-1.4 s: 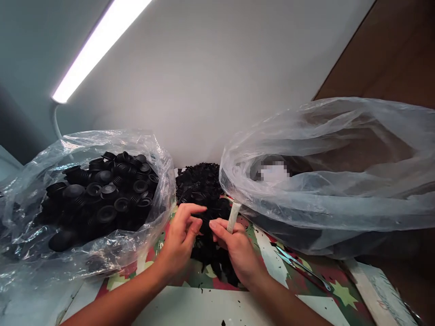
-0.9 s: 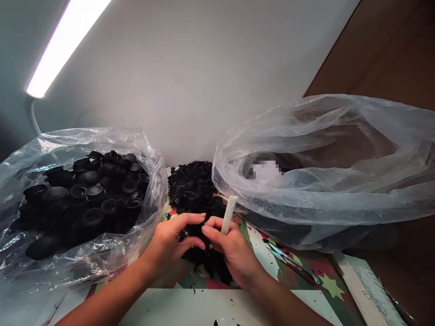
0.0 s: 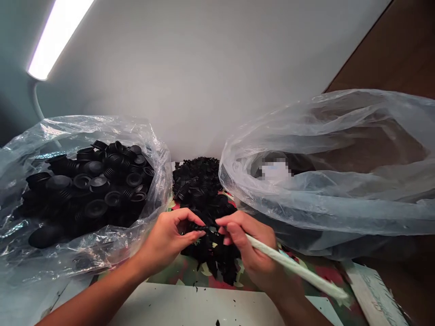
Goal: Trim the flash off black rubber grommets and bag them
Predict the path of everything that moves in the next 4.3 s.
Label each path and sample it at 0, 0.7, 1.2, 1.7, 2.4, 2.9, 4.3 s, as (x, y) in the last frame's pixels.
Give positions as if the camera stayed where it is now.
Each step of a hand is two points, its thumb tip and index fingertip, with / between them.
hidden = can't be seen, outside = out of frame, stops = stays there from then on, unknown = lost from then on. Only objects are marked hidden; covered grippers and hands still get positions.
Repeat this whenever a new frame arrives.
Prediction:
long white trimming tool: (287, 262) (248, 281) (243, 284) (261, 262) (257, 244) (264, 243) (266, 248)
black rubber grommet: (207, 231) (199, 230) (196, 231) (195, 230) hidden hidden hidden
black rubber grommet: hidden hidden hidden hidden hidden (92, 147) (202, 216)
left hand: (205, 231)/(201, 230) (202, 234)/(199, 232) (202, 237)/(199, 233) (207, 237)/(200, 233) (114, 174)/(118, 162) (95, 150)/(98, 143) (206, 219)/(200, 208)
right hand: (236, 221)/(220, 224) (209, 235)/(205, 245) (209, 237)/(202, 246) (225, 218)/(218, 224) (219, 226)/(223, 234) (227, 215)/(224, 215) (228, 220)/(225, 225)

